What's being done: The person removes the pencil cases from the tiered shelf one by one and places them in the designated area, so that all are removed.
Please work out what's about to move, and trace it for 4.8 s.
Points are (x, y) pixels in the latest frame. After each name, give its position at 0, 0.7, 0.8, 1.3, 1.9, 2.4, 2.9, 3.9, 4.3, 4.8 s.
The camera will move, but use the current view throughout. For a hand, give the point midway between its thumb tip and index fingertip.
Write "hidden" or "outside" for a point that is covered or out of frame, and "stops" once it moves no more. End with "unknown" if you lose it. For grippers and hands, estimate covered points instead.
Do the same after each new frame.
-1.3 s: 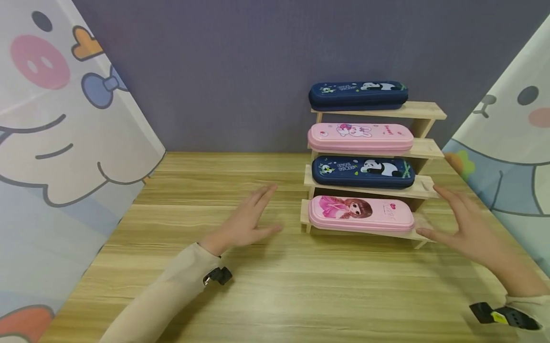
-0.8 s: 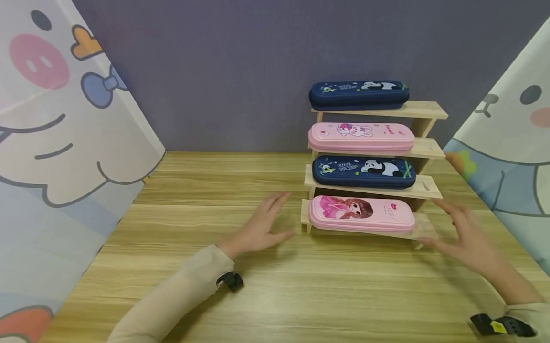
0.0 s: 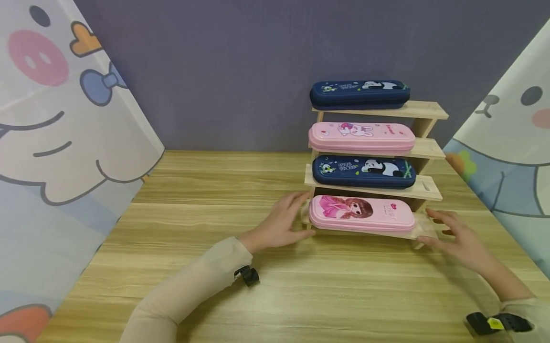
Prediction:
pink pencil case with girl picture: (362, 213) (363, 213) (364, 213) (364, 214) (365, 218) (360, 219) (350, 220) (316, 213) (303, 212) (283, 210)
left hand: (314, 214) (328, 214) (329, 213) (335, 216) (336, 223) (332, 226) (320, 228) (284, 223) (271, 222) (251, 221)

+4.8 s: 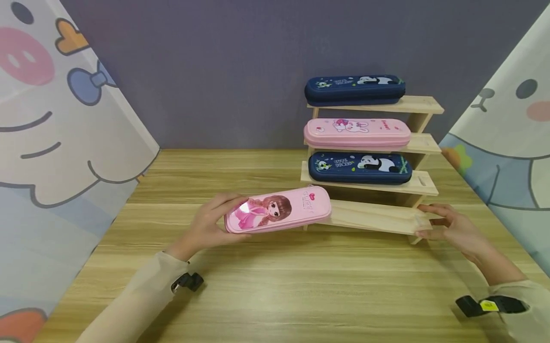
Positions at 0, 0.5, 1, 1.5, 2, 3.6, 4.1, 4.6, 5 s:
pink pencil case with girl picture: (278, 210) (263, 209) (246, 204) (232, 198) (217, 194) (179, 183) (172, 178) (165, 172) (157, 167)
left hand: (247, 221) (230, 222) (212, 218) (197, 213) (185, 209) (149, 201) (142, 194) (136, 188) (131, 182)

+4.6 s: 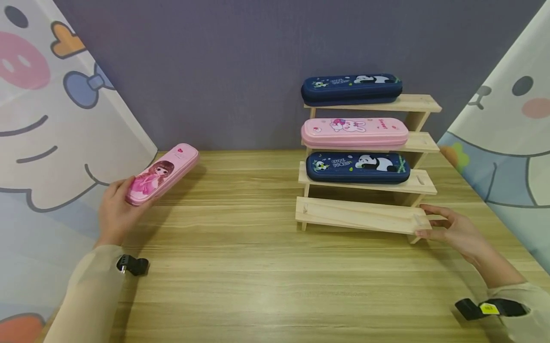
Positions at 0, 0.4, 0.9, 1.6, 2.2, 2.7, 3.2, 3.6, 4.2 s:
pink pencil case with girl picture: (162, 174) (155, 168) (151, 170) (151, 174) (151, 178) stops
left hand: (134, 190) (129, 184) (126, 184) (131, 191) (128, 197) (126, 196) (120, 194) (112, 187) (124, 173)

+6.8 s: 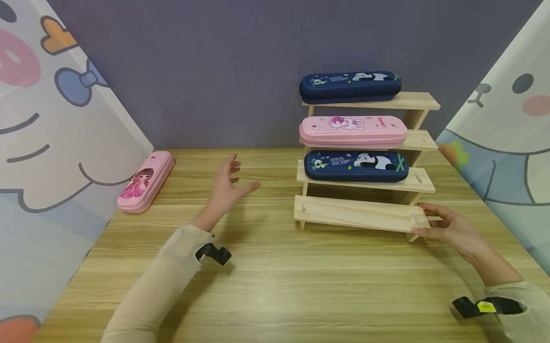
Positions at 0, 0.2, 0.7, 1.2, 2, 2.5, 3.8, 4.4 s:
navy panda pencil case: (356, 165) (356, 165) (356, 165) (356, 165) (356, 165) (357, 166) (364, 173) (358, 179)
left hand: (244, 168) (254, 169) (273, 174) (293, 174) (316, 168) (319, 167) (337, 179) (333, 186)

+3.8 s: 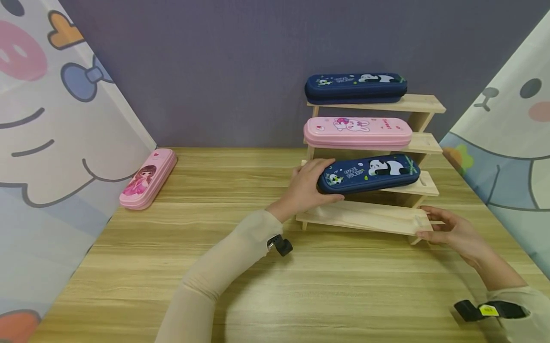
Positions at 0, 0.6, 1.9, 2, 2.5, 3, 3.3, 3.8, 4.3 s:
navy panda pencil case: (368, 174) (362, 180) (324, 186) (321, 186) (304, 185) (286, 185) (275, 184) (258, 180) (243, 178)
left hand: (341, 179) (337, 186) (293, 197) (289, 197) (272, 198) (254, 199) (243, 199) (226, 197) (213, 195)

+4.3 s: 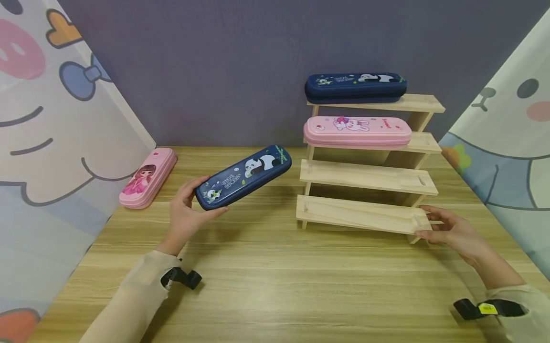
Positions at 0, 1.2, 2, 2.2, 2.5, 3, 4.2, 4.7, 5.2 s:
navy panda pencil case: (243, 177) (221, 175) (204, 175) (201, 175) (193, 176) (182, 177) stops
left hand: (213, 195) (196, 191) (181, 191) (178, 191) (172, 191) (162, 191) (167, 192) stops

